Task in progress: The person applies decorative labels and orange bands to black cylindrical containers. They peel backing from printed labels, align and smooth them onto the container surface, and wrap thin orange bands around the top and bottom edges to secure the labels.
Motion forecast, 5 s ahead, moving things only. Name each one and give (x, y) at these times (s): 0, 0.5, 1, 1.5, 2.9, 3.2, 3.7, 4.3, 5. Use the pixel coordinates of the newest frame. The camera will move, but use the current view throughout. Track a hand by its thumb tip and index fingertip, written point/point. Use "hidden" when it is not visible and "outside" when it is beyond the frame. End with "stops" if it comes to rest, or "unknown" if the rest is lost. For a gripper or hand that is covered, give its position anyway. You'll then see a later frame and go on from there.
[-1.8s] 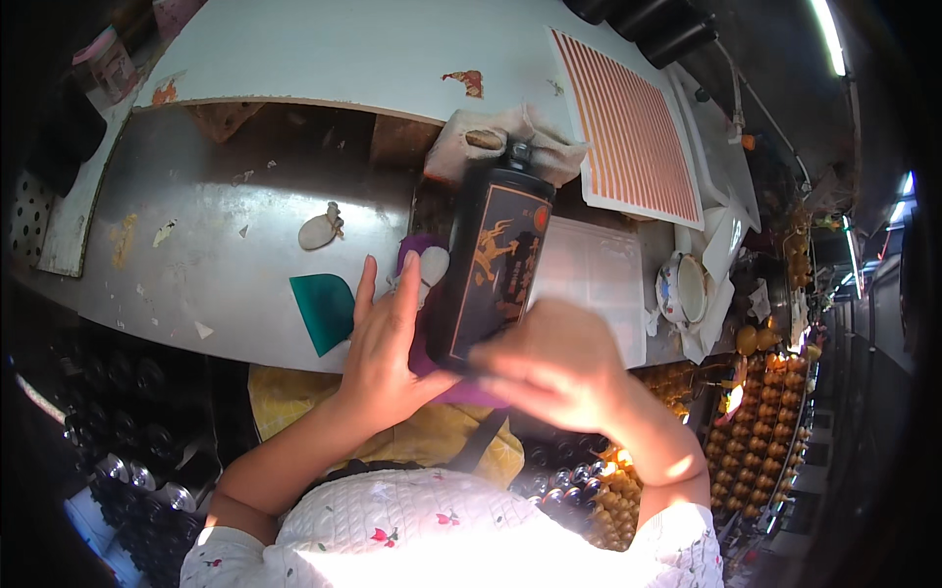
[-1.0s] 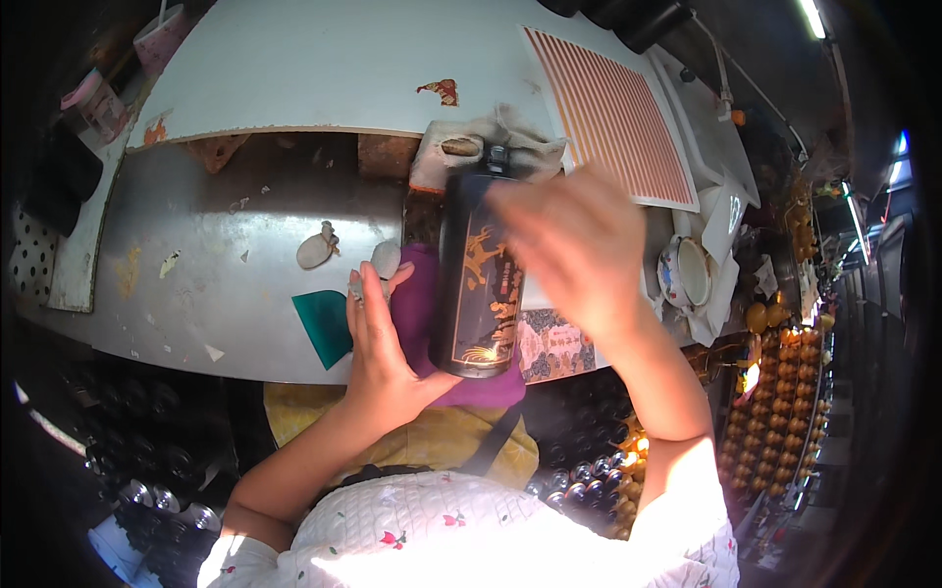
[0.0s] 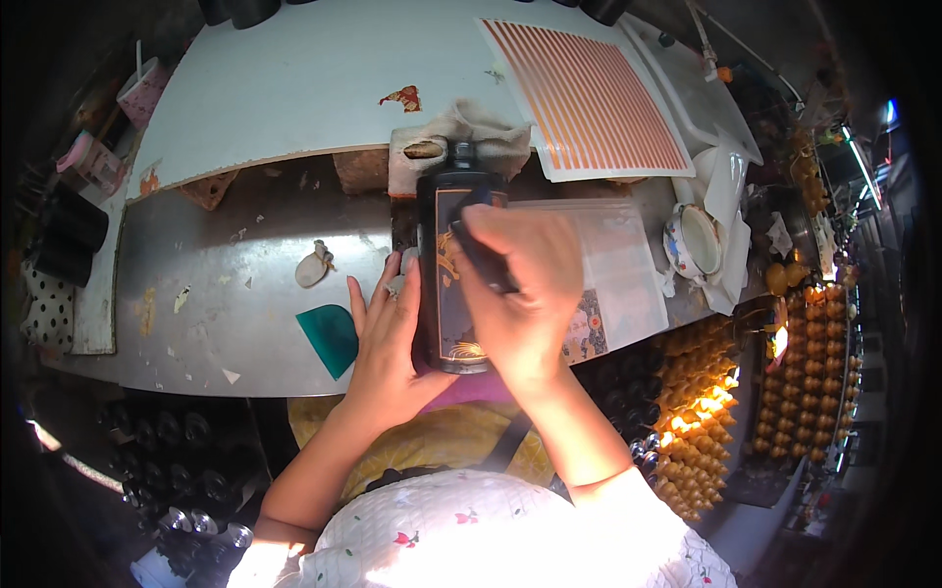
black bottle with gold-patterned label: (461, 265) (473, 258) (476, 262) (475, 260) (428, 261) (433, 263) (437, 265) (470, 262) (464, 244)
blue squeegee: (480, 256) (413, 352) (465, 369) (480, 375) hidden (624, 185) (683, 186) (729, 240) (547, 295)
thin orange band: hidden hidden hidden hidden hidden hidden (665, 119) (663, 131) (469, 235)
left hand: (467, 364)/(412, 257) (467, 350)/(425, 257) (457, 352)/(428, 256) (465, 353)/(426, 258) (428, 378)/(373, 279) (442, 379)/(338, 267) (439, 393)/(351, 271) (477, 346)/(410, 195) (392, 283)/(373, 283)
right hand: (467, 251)/(476, 224) (435, 365)/(421, 348) (485, 395)/(475, 374) (485, 386)/(479, 363) (616, 320)/(609, 310) (657, 150)/(649, 168) (699, 146)/(697, 155) (736, 108)/(729, 115) (545, 219)/(561, 224)

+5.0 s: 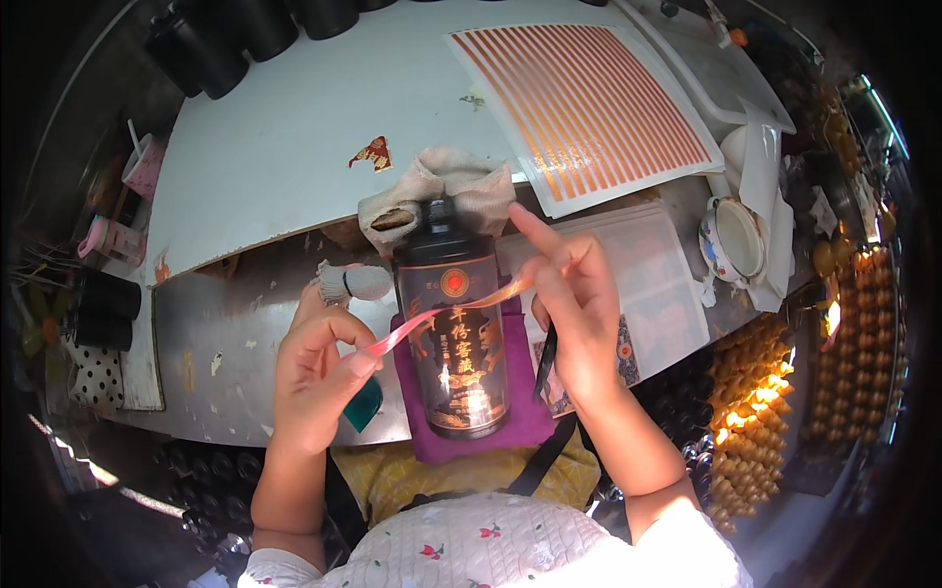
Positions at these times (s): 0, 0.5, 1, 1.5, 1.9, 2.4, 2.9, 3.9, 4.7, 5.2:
blue squeegee: (546, 357) (605, 318) (577, 339) (605, 311) (605, 310) (620, 305) (634, 307) (636, 302) (631, 306) (617, 317)
thin orange band: (453, 306) (472, 253) (506, 284) (480, 256) (491, 251) (498, 252) (507, 250) (535, 256) (530, 261) (510, 260)
left hand: (379, 365)/(366, 362) (374, 266)/(372, 287) (454, 297)/(469, 228) (375, 272)/(365, 310) (385, 264)/(373, 277) (387, 260)/(378, 268) (388, 264)/(380, 270) (433, 339)/(421, 311) (497, 378)/(402, 278) (467, 371)/(462, 287)
right hand: (540, 271)/(558, 274) (618, 232)/(630, 237) (606, 287)/(669, 262) (610, 222)/(646, 199) (612, 227)/(632, 216) (630, 227)/(646, 217) (655, 230)/(666, 222) (657, 227)/(667, 218) (647, 234)/(662, 221) (640, 245)/(653, 230)

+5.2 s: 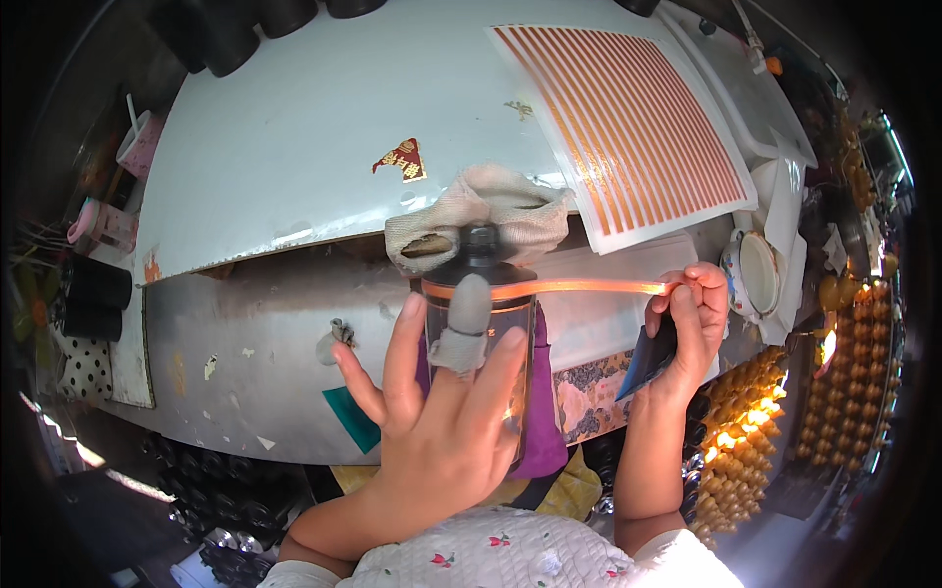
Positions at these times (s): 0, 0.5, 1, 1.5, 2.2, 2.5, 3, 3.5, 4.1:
blue squeegee: (646, 357) (625, 357) (595, 372) (604, 373) (545, 387) (542, 384) (561, 416) (562, 402) (561, 402)
thin orange band: (542, 287) (528, 286) (500, 295) (513, 289) (472, 293) (471, 294) (483, 304) (488, 299) (488, 296)
left hand: (492, 408)/(501, 327) (502, 464)/(476, 394) (515, 439)/(399, 316) (515, 417)/(411, 293) (481, 425)/(391, 284) (509, 412)/(393, 283) (501, 413)/(401, 289) (504, 411)/(405, 292) (506, 412)/(412, 287)
right hand: (678, 285)/(693, 271) (645, 279)/(664, 266) (591, 285)/(612, 263) (619, 277)/(654, 254) (520, 317)/(528, 276) (523, 301)/(536, 289) (530, 324)/(539, 317) (538, 308)/(544, 308) (535, 306)/(546, 303)

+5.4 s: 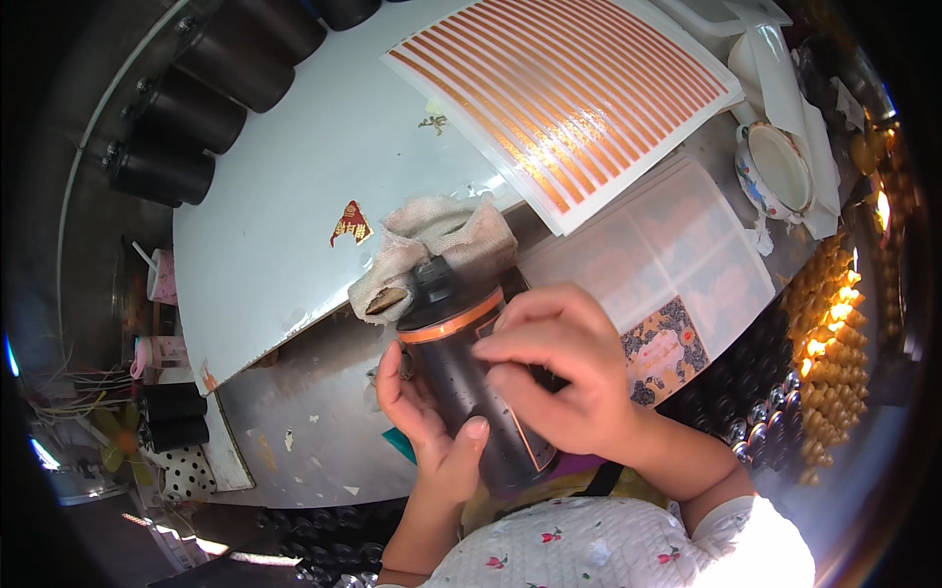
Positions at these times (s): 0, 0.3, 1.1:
right hand: (502, 366)/(486, 344) (480, 391)/(442, 339) (495, 385)/(447, 331)

